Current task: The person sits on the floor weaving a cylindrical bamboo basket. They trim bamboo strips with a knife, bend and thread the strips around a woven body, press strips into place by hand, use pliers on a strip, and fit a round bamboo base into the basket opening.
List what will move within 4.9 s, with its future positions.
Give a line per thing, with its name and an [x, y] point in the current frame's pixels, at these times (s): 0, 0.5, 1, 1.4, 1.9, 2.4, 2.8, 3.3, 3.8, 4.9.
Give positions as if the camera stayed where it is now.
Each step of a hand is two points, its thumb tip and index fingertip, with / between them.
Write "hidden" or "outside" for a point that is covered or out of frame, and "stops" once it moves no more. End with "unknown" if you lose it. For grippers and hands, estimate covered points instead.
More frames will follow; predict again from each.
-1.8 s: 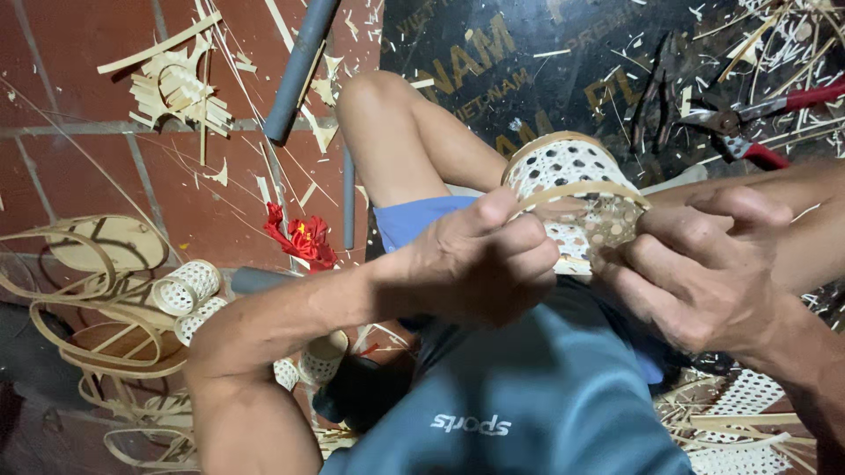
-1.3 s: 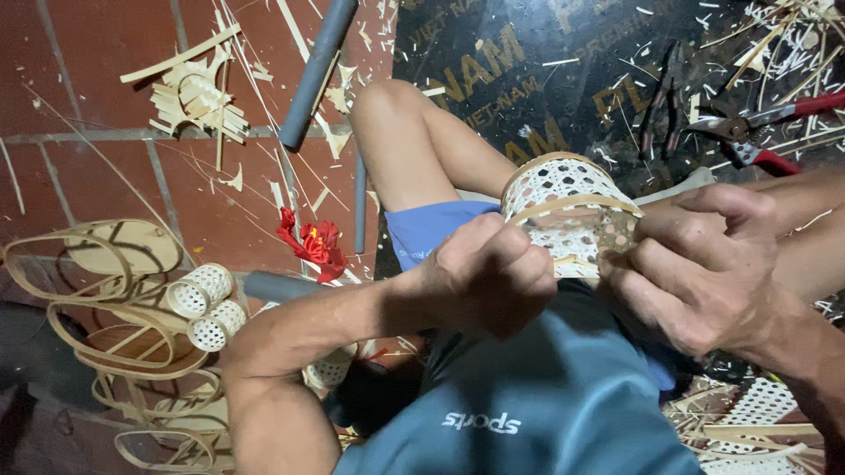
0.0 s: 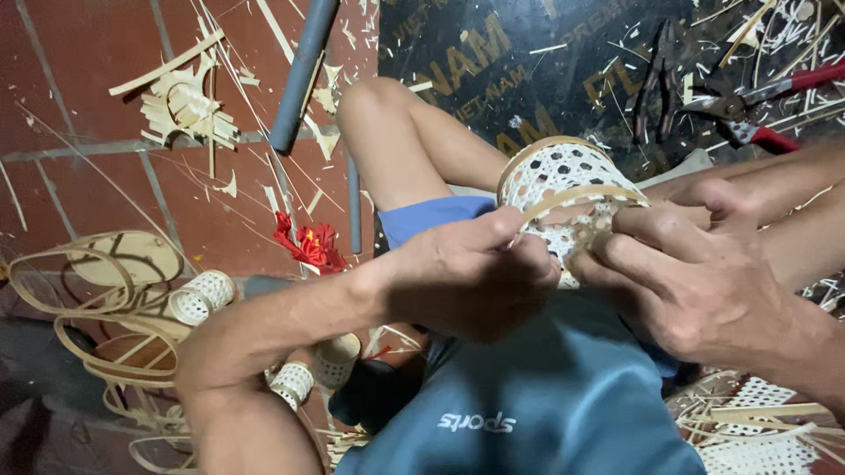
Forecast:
cylindrical woven bamboo basket: [570, 201] [589, 198] [600, 222] [607, 184] [565, 170] [541, 104] [540, 95] [548, 92] [535, 61] [538, 89]
left hand: [515, 255]/[505, 254] [540, 218]/[527, 234] [539, 285]/[530, 271] [538, 261]/[515, 255] [539, 163]/[527, 113] [518, 86]/[522, 64] [509, 87]/[511, 58] [524, 79]/[524, 52] [509, 46]/[510, 24] [510, 81]/[504, 51]
right hand: [619, 286]/[579, 253] [635, 306]/[607, 280] [629, 311]/[610, 286] [683, 256]/[674, 163] [605, 144]/[594, 110] [553, 78]/[567, 74] [556, 75]/[573, 59] [570, 68]/[584, 73] [543, 25]/[553, 4] [565, 74]/[573, 44]

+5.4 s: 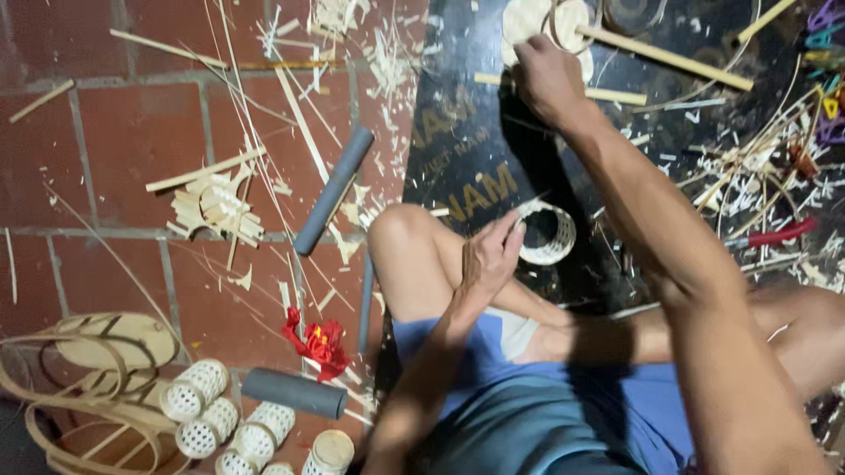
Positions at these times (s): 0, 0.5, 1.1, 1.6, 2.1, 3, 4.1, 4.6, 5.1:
cylindrical woven bamboo basket: [544, 234] [542, 239] [545, 256] [544, 254] [544, 250] [545, 249] [545, 253] [549, 249] [552, 246]
round woven bamboo base: [528, 29] [572, 99] [545, 251] [544, 250] [543, 247] [545, 246] [546, 250] [549, 247] [551, 244]
left hand: [519, 228]/[515, 211] [512, 234]/[514, 218] [512, 242]/[516, 227] [511, 239]/[514, 225] [525, 259]/[516, 224] [535, 259]/[514, 219] [537, 272]/[523, 222] [537, 266]/[519, 221] [543, 262]/[525, 220]
right hand: [518, 63]/[523, 51] [627, 119]/[616, 132] [573, 259]/[573, 251] [571, 258]/[569, 248] [565, 248]/[570, 236] [557, 256]/[571, 242] [550, 265]/[574, 238] [547, 280]/[587, 224] [533, 269]/[586, 216]

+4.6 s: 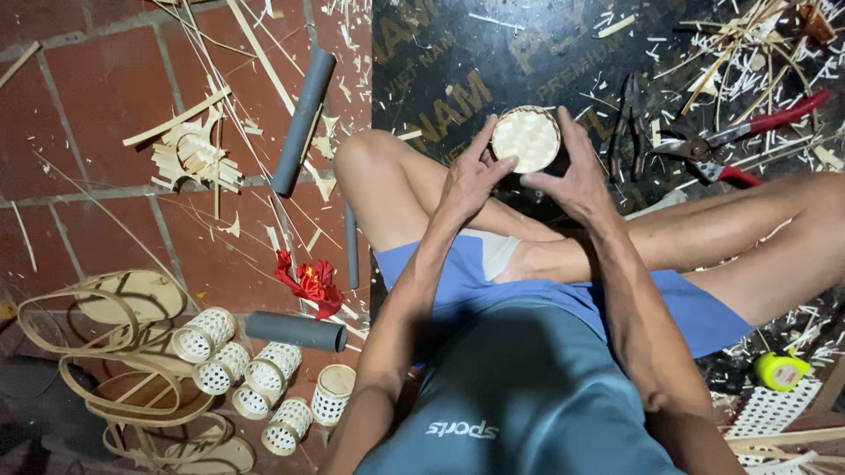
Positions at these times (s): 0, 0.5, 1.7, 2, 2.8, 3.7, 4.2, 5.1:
cylindrical woven bamboo basket: [526, 142] [527, 137] [534, 147] [534, 147] [541, 141] [554, 150] [550, 160] [543, 168]
round woven bamboo base: [526, 141] [525, 136] [532, 146] [534, 146] [538, 141] [553, 146] [549, 160] [541, 168]
left hand: [513, 163]/[493, 118] [520, 158]/[500, 117] [520, 148]/[517, 120] [524, 146]/[519, 123] [532, 139]/[514, 125] [528, 158]/[531, 117] [554, 131]/[546, 112] [521, 151]/[516, 136]
right hand: [524, 177]/[564, 109] [509, 167]/[557, 91] [540, 189]/[530, 101] [540, 189]/[530, 100] [548, 171]/[572, 83] [540, 167]/[575, 127] [561, 135]/[557, 118] [569, 148]/[570, 128]

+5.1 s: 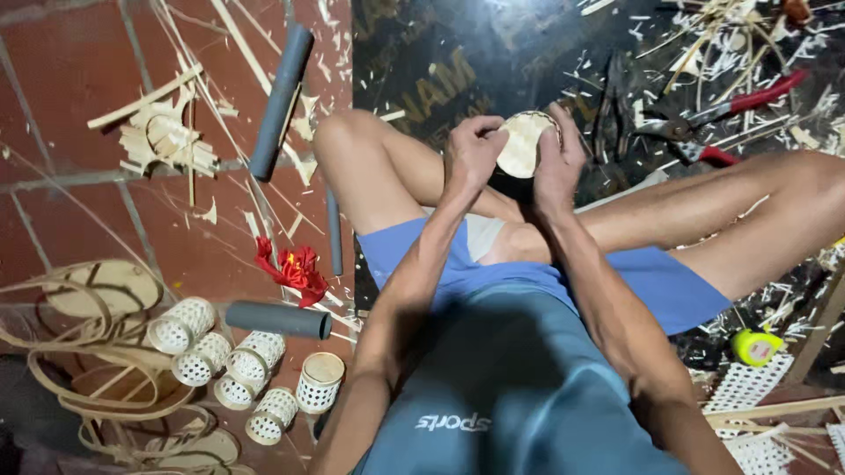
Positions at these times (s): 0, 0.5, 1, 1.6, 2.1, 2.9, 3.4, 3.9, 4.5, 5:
cylindrical woven bamboo basket: [527, 145] [528, 171] [530, 175] [534, 177] [527, 158] [525, 165] [524, 164] [529, 168] [533, 172] [523, 166]
round woven bamboo base: [524, 145] [531, 205] [534, 209] [534, 212] [530, 179] [526, 182] [524, 173] [529, 173] [533, 178] [522, 168]
left hand: [505, 128]/[500, 114] [517, 196]/[513, 182] [520, 196]/[520, 180] [521, 202]/[514, 185] [516, 184]/[496, 179] [512, 187]/[491, 182] [509, 173]/[495, 164] [509, 167]/[506, 146] [517, 159]/[510, 152] [499, 164]/[496, 147]
right hand: [552, 124]/[553, 103] [541, 198]/[552, 184] [542, 205]/[553, 191] [551, 207]/[559, 196] [545, 186]/[565, 180] [535, 197]/[562, 184] [542, 181]/[559, 172] [550, 165]/[562, 162] [554, 169]/[560, 159] [545, 176]/[557, 164]

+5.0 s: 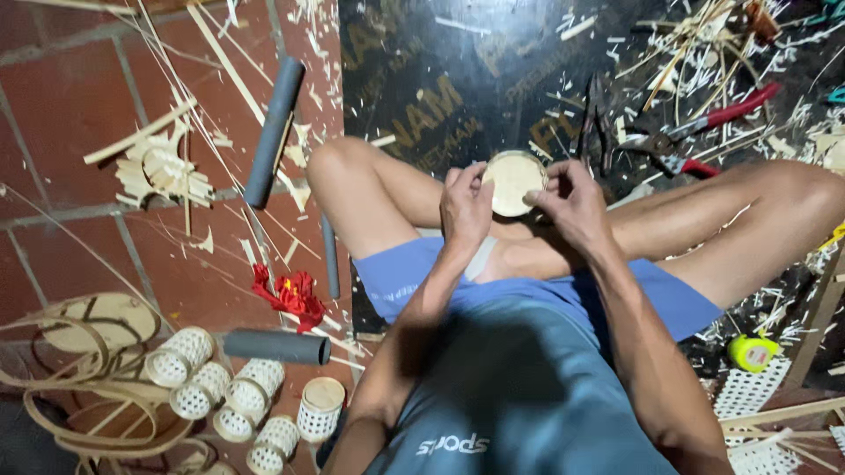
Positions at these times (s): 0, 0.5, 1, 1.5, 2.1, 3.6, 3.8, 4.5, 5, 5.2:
cylindrical woven bamboo basket: [514, 182] [510, 164] [498, 154] [498, 141] [512, 141] stops
round woven bamboo base: [512, 185] [508, 170] [497, 161] [497, 145] [514, 140] stops
thin bamboo strip: hidden hidden hidden hidden hidden [545, 141] [534, 126] [526, 133] [479, 69] [466, 93]
black pliers: [595, 121] [595, 121] [595, 121] [595, 121] [595, 121] [568, 153] [559, 157] [623, 149] [573, 145] [573, 146]
left hand: [490, 181]/[486, 165] [485, 172]/[479, 156] [480, 169]/[469, 148] [486, 163]/[465, 138] [477, 141]/[469, 119] [522, 135]/[522, 122] [526, 137]/[527, 127] [434, 167]/[440, 162] [370, 119]/[389, 98] [354, 101]/[374, 75]
right hand: [536, 191]/[547, 179] [528, 177]/[539, 157] [519, 174]/[530, 143] [544, 141]/[547, 120] outside [580, 195]/[583, 175] [571, 198]/[575, 173] [609, 201]/[613, 191] [556, 197]/[565, 186] [561, 194]/[569, 185]

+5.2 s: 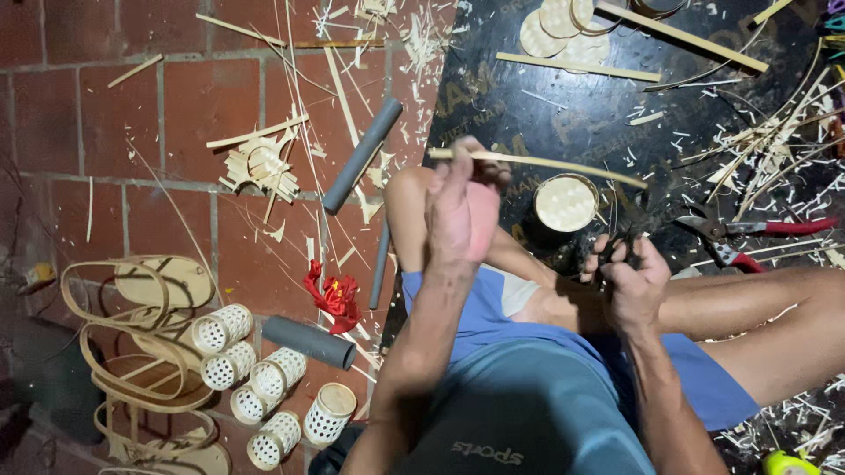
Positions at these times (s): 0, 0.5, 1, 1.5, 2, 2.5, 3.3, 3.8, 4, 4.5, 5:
thin bamboo strip: [541, 162] [597, 197] [611, 215] [591, 223] [573, 214] [570, 206] [567, 193] [591, 203] [589, 196] [574, 191] [520, 187]
black pliers: [626, 227] [651, 227] [626, 246] [605, 258] [602, 249] [597, 236] [625, 169] stops
red-handled pruning shears: [733, 236] [733, 236] [733, 236] [733, 236] [733, 236] [733, 236] [728, 248] [646, 257] [633, 247] [649, 246] [719, 213]
left hand: [449, 150]/[469, 134] [571, 205]/[588, 190] [600, 221]/[602, 222] [579, 228]/[582, 229] [564, 222]/[562, 221] [547, 214]/[550, 204] [555, 198]/[561, 195] [581, 207]/[582, 199] [583, 199]/[583, 191] [571, 188]/[570, 185] [421, 172]/[439, 175]
right hand: [606, 268]/[616, 262] [651, 274]/[658, 254] [633, 288]/[635, 275] [614, 311]/[590, 286] [602, 293]/[604, 278] [614, 269]/[619, 256] [735, 276]/[738, 216] [641, 279]/[655, 213] [627, 267]/[639, 202] [635, 254]/[645, 221] [645, 212]/[664, 184]

